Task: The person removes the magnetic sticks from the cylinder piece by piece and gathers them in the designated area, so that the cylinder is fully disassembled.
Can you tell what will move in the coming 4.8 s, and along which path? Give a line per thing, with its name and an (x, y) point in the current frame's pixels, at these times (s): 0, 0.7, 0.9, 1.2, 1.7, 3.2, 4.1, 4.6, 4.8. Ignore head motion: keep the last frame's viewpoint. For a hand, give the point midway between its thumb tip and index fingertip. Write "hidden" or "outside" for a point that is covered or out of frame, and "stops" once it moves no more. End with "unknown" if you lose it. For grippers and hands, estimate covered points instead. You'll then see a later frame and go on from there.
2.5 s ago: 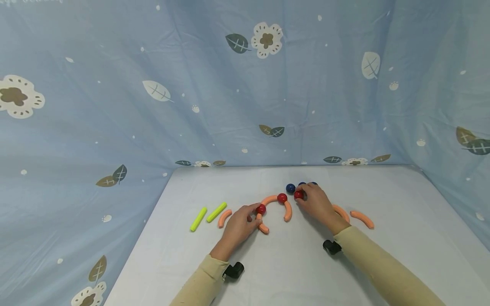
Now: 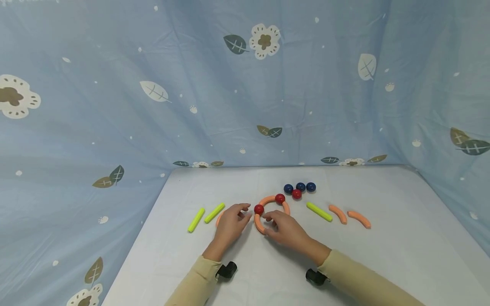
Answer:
red magnetic ball: (259, 209) (255, 211) (254, 214) (256, 218) stops
red magnetic ball: (280, 199) (276, 200) (273, 200) (270, 200) stops
curved orange magnetic stick: (259, 225) (257, 226) (258, 228) (263, 231) (268, 232) (291, 234) (324, 228) stops
curved orange magnetic stick: (267, 200) (264, 200) (261, 202) (258, 205) stops
left hand: (249, 212) (249, 213) (249, 213) (252, 215) (257, 221) stops
right hand: (262, 227) (258, 229) (260, 231) (265, 235) (269, 235) (290, 237) (324, 229) (324, 227) (319, 222)

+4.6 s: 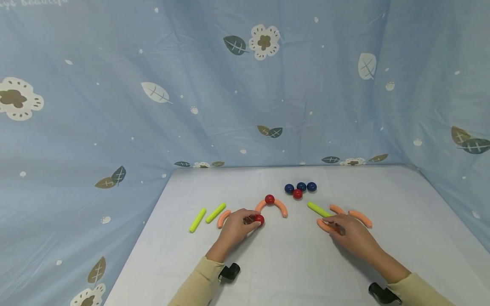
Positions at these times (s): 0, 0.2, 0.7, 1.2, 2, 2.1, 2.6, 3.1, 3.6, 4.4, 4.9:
red magnetic ball: (260, 220) (259, 220) (259, 220) (259, 220) (261, 226) (262, 228) (260, 242) stops
red magnetic ball: (269, 200) (269, 200) (269, 200) (269, 200) (267, 202) (266, 205) (261, 215) stops
curved orange magnetic stick: (283, 207) (283, 207) (283, 207) (282, 207) (281, 209) (280, 211) (275, 219) (274, 221) (273, 221) (275, 221) (290, 217)
curved orange magnetic stick: (260, 207) (260, 207) (260, 207) (260, 207) (259, 212) (259, 215) (254, 229) (253, 233) stops
right hand: (325, 226) (319, 222) (296, 219) (283, 213) (278, 211) (277, 212) (272, 222) (270, 223) (269, 222) (272, 223) (287, 219)

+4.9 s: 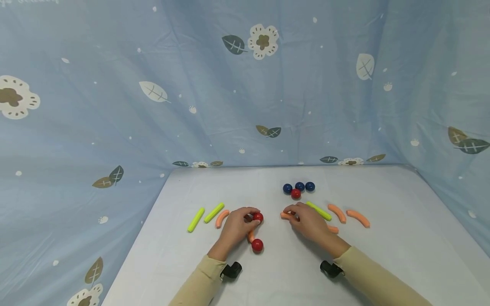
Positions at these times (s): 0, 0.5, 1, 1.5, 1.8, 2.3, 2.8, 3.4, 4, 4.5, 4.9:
red magnetic ball: (257, 245) (257, 245) (257, 245) (258, 245) (257, 245) (257, 245) (257, 245) (250, 234) (247, 220) stops
red magnetic ball: (258, 218) (258, 218) (258, 218) (258, 218) (257, 217) (258, 218) (258, 218) (269, 216) (273, 222) stops
curved orange magnetic stick: (289, 217) (298, 212) stops
curved orange magnetic stick: (251, 234) (251, 233) (251, 233) (251, 233) (251, 232) (251, 232) (251, 232) (256, 221) (260, 218) stops
right hand: (285, 218) (294, 213) (296, 214) (294, 211) (290, 210) (272, 217) (255, 220) (266, 220) (269, 224) stops

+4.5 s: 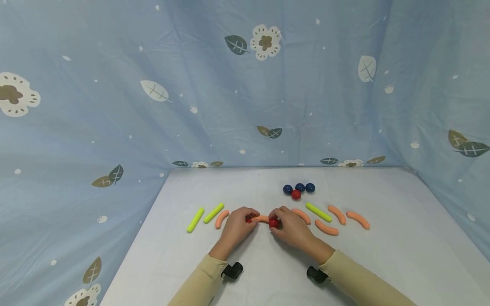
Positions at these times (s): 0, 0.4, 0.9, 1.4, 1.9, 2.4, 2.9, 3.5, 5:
red magnetic ball: (273, 224) (273, 224) (273, 222) (274, 221) (279, 202) (276, 194) (274, 193) (274, 194) (270, 196)
right hand: (269, 227) (269, 227) (269, 227) (271, 225) (275, 205) (273, 197) (271, 195) (271, 195) (274, 207)

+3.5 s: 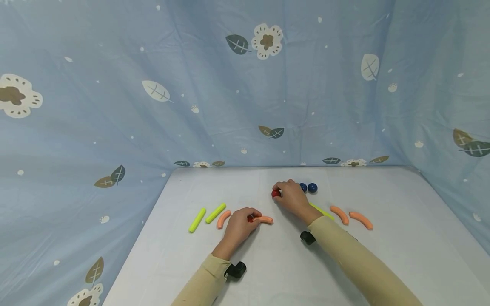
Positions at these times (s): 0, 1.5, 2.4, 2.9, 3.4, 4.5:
curved orange magnetic stick: (264, 219) (265, 221) (261, 221) (269, 221) (270, 221) (280, 221)
left hand: (261, 221) (260, 222) (250, 223) (252, 221) (258, 222) (258, 223)
right hand: (273, 196) (276, 207) (260, 221) (268, 222) (269, 223) (280, 225)

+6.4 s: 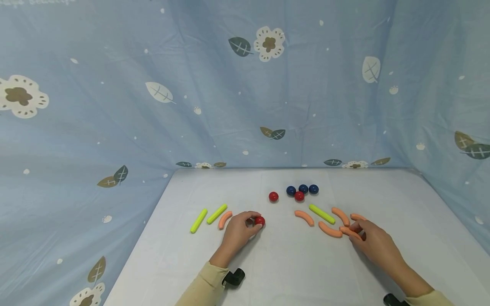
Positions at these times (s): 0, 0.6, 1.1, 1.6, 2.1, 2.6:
red magnetic ball: (260, 221) (260, 221) (257, 219) (245, 202) stops
left hand: (260, 223) (259, 224) (257, 221) (244, 204) (240, 202) (238, 201)
right hand: (349, 236) (345, 232) (322, 230) (295, 232) (281, 231) (278, 231)

